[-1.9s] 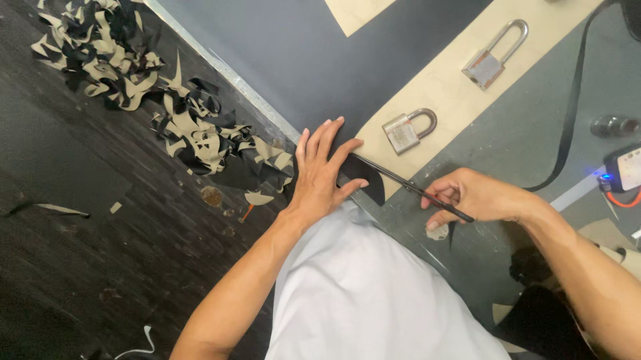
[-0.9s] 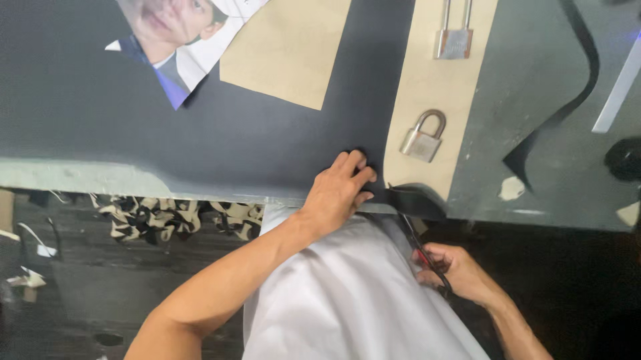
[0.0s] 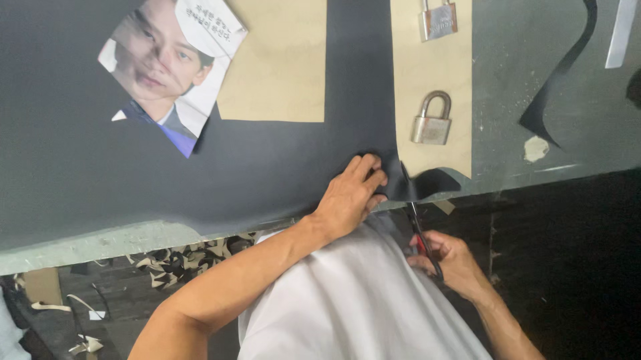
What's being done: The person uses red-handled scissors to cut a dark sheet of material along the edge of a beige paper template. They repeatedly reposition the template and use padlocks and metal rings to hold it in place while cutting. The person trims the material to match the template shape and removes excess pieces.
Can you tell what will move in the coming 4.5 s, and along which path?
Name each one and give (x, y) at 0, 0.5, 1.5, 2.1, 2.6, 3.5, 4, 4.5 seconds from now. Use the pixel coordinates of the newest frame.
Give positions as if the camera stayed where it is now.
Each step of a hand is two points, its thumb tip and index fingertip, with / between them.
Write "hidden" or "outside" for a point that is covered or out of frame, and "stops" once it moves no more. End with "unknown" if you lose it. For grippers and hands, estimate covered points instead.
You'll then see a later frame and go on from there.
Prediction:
red-handled scissors: (416, 222) (406, 208) (404, 167) (406, 132) (406, 108) (400, 60) (381, 50) (383, 62)
left hand: (381, 199)/(383, 181) (380, 201)/(379, 187) (378, 200)/(381, 187) (375, 199)/(378, 191) (377, 198)/(382, 187) (375, 198)/(379, 189) outside outside
right hand: (409, 261)/(411, 247) (389, 243)/(395, 232) (392, 211)/(401, 207) (391, 177)/(393, 169) (395, 149)/(396, 141) (383, 95)/(385, 92) (365, 91)/(370, 90) (362, 87)/(370, 88)

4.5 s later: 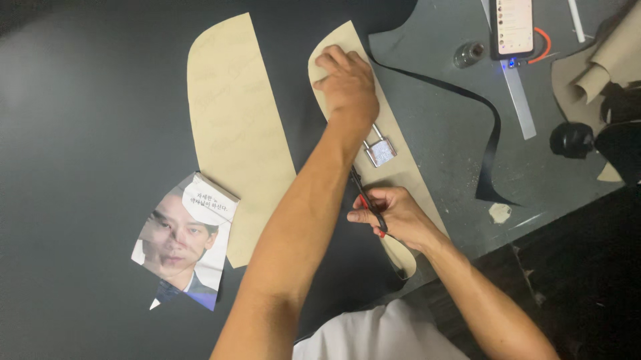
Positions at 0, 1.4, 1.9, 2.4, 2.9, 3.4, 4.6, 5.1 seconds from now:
red-handled scissors: (363, 192) (336, 131) (324, 121) (309, 121) (280, 113) (276, 98) (274, 69) (285, 66)
left hand: (360, 98)/(339, 61) (379, 101)/(353, 59) (380, 103)/(360, 55) (371, 124)/(357, 61) (374, 110)/(360, 60) (371, 112)/(355, 61) (361, 108)/(352, 69) (365, 113)/(357, 73)
right hand: (350, 217)/(357, 213) (343, 184)/(346, 178) (334, 156)/(332, 160) (294, 152)/(308, 164) (262, 126)/(271, 150) (256, 104)/(258, 125) (252, 65)/(254, 91) (264, 54)/(261, 79)

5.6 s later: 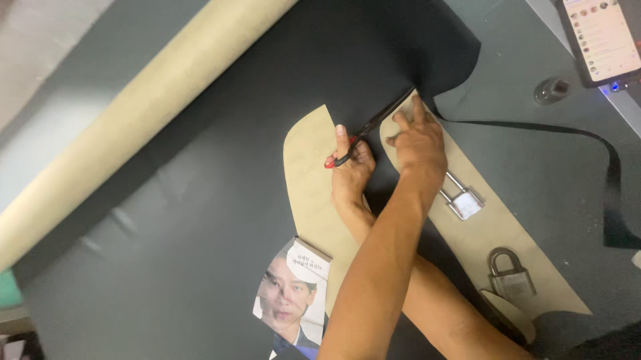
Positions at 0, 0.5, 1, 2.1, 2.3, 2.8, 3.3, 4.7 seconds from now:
red-handled scissors: (365, 130) (487, 239) (594, 333) outside outside outside outside outside
short-shackle padlock: (511, 277) (511, 277) (511, 277) (511, 277) (511, 277) (511, 277) (580, 237) (475, 308)
long-shackle silver padlock: (461, 199) (461, 199) (510, 223) (592, 198) (591, 186) stops
wide beige paper template: (316, 205) (316, 205) (316, 205) (316, 205) (316, 205) (318, 236) (419, 296) (432, 319)
left hand: (426, 153)/(422, 114) (401, 164)/(393, 130) (490, 191)/(474, 164) (626, 250)/(582, 210) (536, 238)/(512, 211) (372, 267)/(335, 255) (472, 337)/(431, 308) outside/(415, 320)
right hand: (343, 127)/(344, 146) (365, 308)/(370, 305) (521, 345)/(532, 332) outside outside outside (580, 255)/(564, 221) (491, 325)/(462, 313)

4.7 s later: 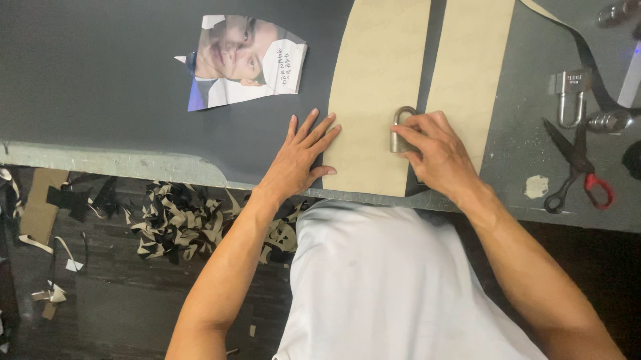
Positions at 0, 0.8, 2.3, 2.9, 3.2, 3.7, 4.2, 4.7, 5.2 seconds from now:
short-shackle padlock: (404, 132) (380, 142) (377, 146) (390, 137) stops
long-shackle silver padlock: (572, 93) (572, 93) (572, 93) (572, 93) (566, 82) (582, 38) outside (396, 26) (396, 26)
metal socket ring: (608, 121) (608, 121) (608, 121) (600, 115) (590, 93) (532, 95) (465, 97) (390, 99) (390, 99)
wide beige paper template: (376, 88) (375, 90) (389, 80) stops
left hand: (334, 176)/(339, 126) (336, 188)/(343, 123) (334, 187)/(345, 126) (336, 184)/(341, 121) (348, 165)/(341, 117) (362, 174)/(362, 146) (355, 173)/(355, 149) (359, 156)/(366, 135) (429, 187)/(441, 155)
right hand: (403, 157)/(390, 130) (394, 183)/(405, 139) (378, 169)/(374, 139) (570, 121)/(596, 100) (567, 101)/(595, 72) (579, 44)/(600, 18) (444, 4)/outside (519, 132)/(548, 111) (544, 228)/(567, 201)

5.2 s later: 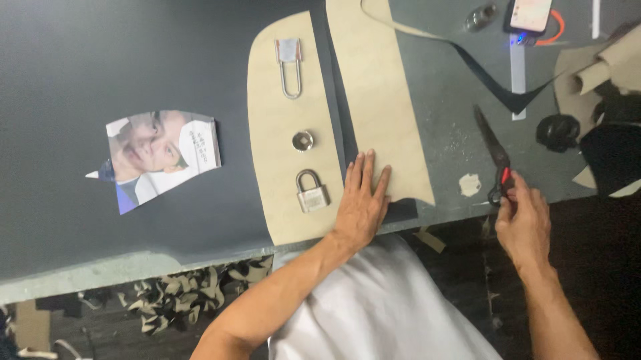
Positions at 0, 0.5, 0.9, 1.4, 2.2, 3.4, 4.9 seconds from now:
red-handled scissors: (500, 162) (466, 216) (374, 277) (370, 269) (366, 250) (368, 213) (347, 159)
left hand: (387, 198)/(387, 166) (349, 209)/(354, 183) (339, 226)/(356, 190) (338, 227)/(357, 191) (338, 228)/(348, 175) (349, 223)/(342, 195) (324, 67)/(310, 30)
right hand: (504, 204)/(515, 174) (444, 266)/(448, 239) (374, 328)/(374, 312) (360, 310)/(368, 293) (353, 285)/(364, 272) (355, 247)/(361, 236) (344, 201)/(354, 198)

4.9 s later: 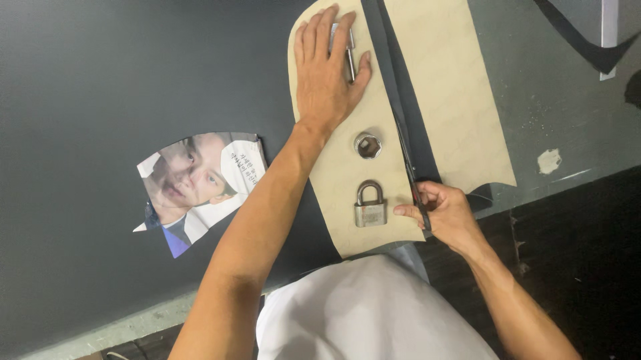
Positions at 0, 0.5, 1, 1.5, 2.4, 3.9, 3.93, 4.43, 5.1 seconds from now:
red-handled scissors: (413, 180) (411, 169) (408, 146) (403, 125) (398, 92) outside outside outside outside
left hand: (368, 57)/(353, 14) (370, 55)/(354, 26) (362, 51)/(356, 23) (357, 48)/(358, 16) (359, 49)/(356, 11) (385, 49)/(375, 25) (385, 48)/(375, 25) (384, 49)/(377, 31) (389, 63)/(378, 48)
right hand: (396, 210)/(406, 205) (393, 198)/(403, 192) (390, 178)/(401, 176) (384, 156)/(395, 153) (379, 124)/(389, 122) outside outside outside outside

